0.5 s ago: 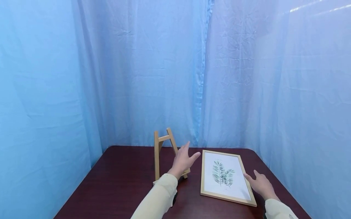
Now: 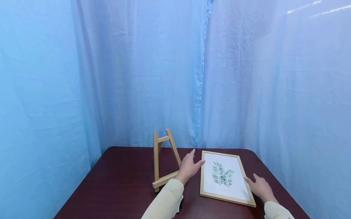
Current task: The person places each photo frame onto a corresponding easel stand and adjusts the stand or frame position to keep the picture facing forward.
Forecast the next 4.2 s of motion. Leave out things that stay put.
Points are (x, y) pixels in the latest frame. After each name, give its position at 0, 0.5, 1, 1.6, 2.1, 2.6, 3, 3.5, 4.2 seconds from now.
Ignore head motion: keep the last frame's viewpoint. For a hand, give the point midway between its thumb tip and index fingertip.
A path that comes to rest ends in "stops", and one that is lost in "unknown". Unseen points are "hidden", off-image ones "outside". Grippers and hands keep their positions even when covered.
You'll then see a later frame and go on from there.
left hand: (202, 153) (208, 162) (209, 169) (207, 174) (206, 179) (204, 185) stops
right hand: (252, 175) (253, 178) (254, 181) (253, 185) (250, 187) stops

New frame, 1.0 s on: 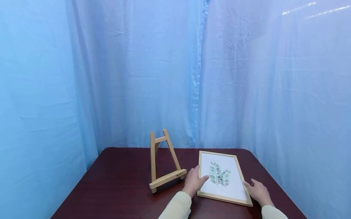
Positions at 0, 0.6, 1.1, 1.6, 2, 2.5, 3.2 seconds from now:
left hand: (206, 169) (204, 175) (203, 179) (201, 185) stops
right hand: (251, 180) (250, 185) (247, 186) stops

